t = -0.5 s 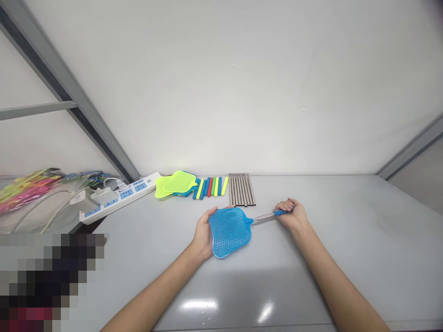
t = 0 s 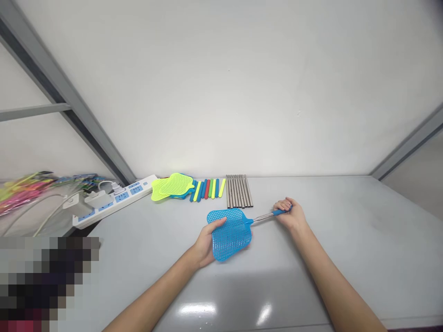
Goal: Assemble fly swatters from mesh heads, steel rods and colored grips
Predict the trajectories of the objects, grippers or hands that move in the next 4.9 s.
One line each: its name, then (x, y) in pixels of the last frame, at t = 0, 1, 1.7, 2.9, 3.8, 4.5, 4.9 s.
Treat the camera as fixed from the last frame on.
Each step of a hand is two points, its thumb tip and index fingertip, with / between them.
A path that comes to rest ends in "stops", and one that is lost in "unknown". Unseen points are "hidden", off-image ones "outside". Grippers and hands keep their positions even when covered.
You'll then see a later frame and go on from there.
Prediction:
blue fly swatter: (250, 222) (251, 225) (249, 221) (242, 207) (244, 207) (245, 205) (271, 196)
left hand: (226, 219)/(243, 218) (233, 227)/(240, 224) (232, 222)/(240, 220) (220, 211)/(227, 207) (220, 211)/(228, 207) (222, 211)/(231, 210) (219, 212)/(227, 207)
right hand: (284, 199)/(291, 207) (290, 196)/(296, 207) (283, 197)/(289, 206) (264, 195)/(259, 199) (266, 195)/(262, 198) (261, 198)/(260, 196) (287, 192)/(287, 188)

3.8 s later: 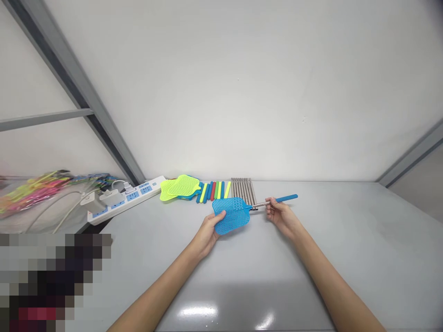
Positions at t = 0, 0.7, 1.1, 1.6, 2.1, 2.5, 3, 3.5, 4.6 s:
blue fly swatter: (250, 208) (251, 207) (277, 199) (292, 201) (282, 191) stops
left hand: (227, 212)/(233, 208) (228, 212)/(237, 212) (226, 212)/(233, 209) (223, 212)/(231, 211) (219, 208)/(228, 209) (198, 203)/(195, 191) (193, 200)/(191, 191) (189, 197)/(188, 189) (184, 204)/(187, 202)
right hand: (271, 198)/(267, 201) (266, 200)/(265, 199) (292, 196)/(292, 192) (308, 200)/(310, 200) (305, 196)/(304, 193) (282, 198)/(278, 195) (271, 200)/(265, 195) stops

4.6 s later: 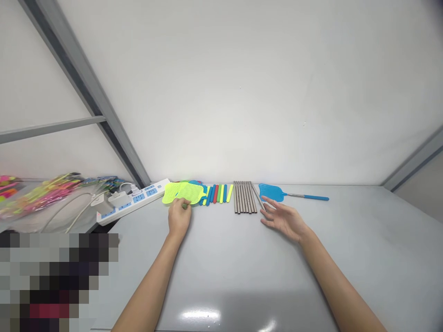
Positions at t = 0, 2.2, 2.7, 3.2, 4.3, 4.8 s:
neon yellow mesh swatter head: (188, 193) (204, 186) (221, 195) (226, 199) (243, 217) (245, 215)
steel rod: (259, 198) (267, 208) (273, 216) (295, 237) (277, 207) (285, 214)
left hand: (188, 206)/(191, 204) (199, 204)/(202, 194) (214, 213)/(212, 193) (218, 216)/(213, 191) (231, 223)/(236, 205) (226, 210)/(227, 206)
right hand: (276, 203)/(266, 196) (278, 202)/(270, 201) (284, 213)/(281, 217) (302, 237)/(300, 236) (256, 214)/(256, 217) (258, 213)/(256, 217)

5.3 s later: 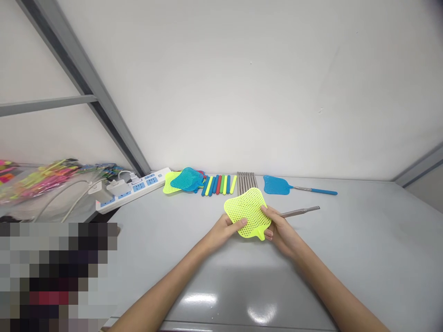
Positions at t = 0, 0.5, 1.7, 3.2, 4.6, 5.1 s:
neon yellow mesh swatter head: (248, 212) (239, 206) (234, 206) (233, 206) (222, 194) (220, 193)
steel rod: (292, 213) (296, 212) (267, 217) (263, 222) (243, 242) (241, 245)
left hand: (249, 220)/(256, 215) (238, 211)/(244, 205) (236, 210)/(239, 203) (236, 210)/(240, 201) (221, 196)/(223, 189) (219, 195)/(223, 188)
right hand: (264, 207)/(258, 212) (276, 198)/(262, 200) (263, 206)/(253, 216) (259, 211)/(252, 221) (244, 229)/(232, 241) (242, 237)/(234, 249)

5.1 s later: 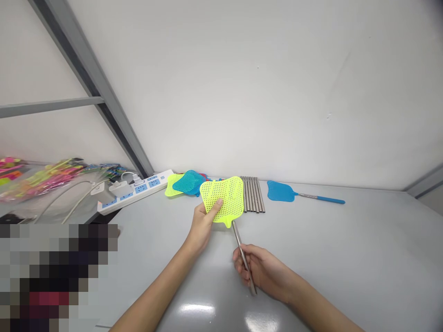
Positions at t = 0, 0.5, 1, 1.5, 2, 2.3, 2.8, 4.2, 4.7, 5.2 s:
neon yellow mesh swatter head: (223, 198) (223, 200) (225, 201) (225, 201) (227, 203) (228, 204) (230, 205) (221, 198) (221, 198) (217, 196)
steel rod: (243, 255) (244, 258) (245, 263) (244, 267) (242, 273) (241, 272) (243, 274) (245, 268) (246, 267) (251, 256)
right hand: (244, 246)/(236, 259) (241, 254)/(240, 267) (239, 261)/(242, 271) (237, 267)/(241, 278) (235, 275)/(238, 284) (235, 277)/(237, 289) (237, 281)/(231, 284) (241, 280)/(234, 275) (242, 277)/(235, 271) (245, 259)/(239, 258)

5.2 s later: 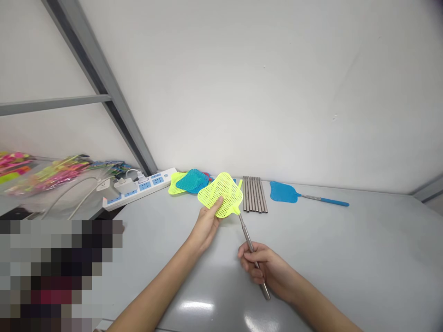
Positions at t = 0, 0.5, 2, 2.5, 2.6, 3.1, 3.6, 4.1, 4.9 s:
neon yellow mesh swatter head: (221, 195) (222, 197) (224, 199) (227, 198) (228, 198) (229, 197) stops
steel rod: (254, 255) (259, 254) (261, 261) (254, 270) (254, 271) (253, 274) (253, 273) (256, 270) (259, 269)
left hand: (223, 199)/(226, 191) (225, 201)/(228, 193) (229, 204)/(233, 205) (233, 204)/(235, 213) (233, 204)/(233, 217) (233, 207)/(235, 219) (237, 209)/(235, 227) (238, 209)/(235, 228) (239, 212)/(239, 230)
right hand: (248, 258)/(241, 257) (251, 238)/(241, 252) (252, 239)/(241, 254) (249, 243)/(238, 258) (249, 243)/(238, 258) (248, 245)/(236, 260) (249, 246)/(237, 260) (250, 243)/(238, 256) (251, 239)/(241, 255)

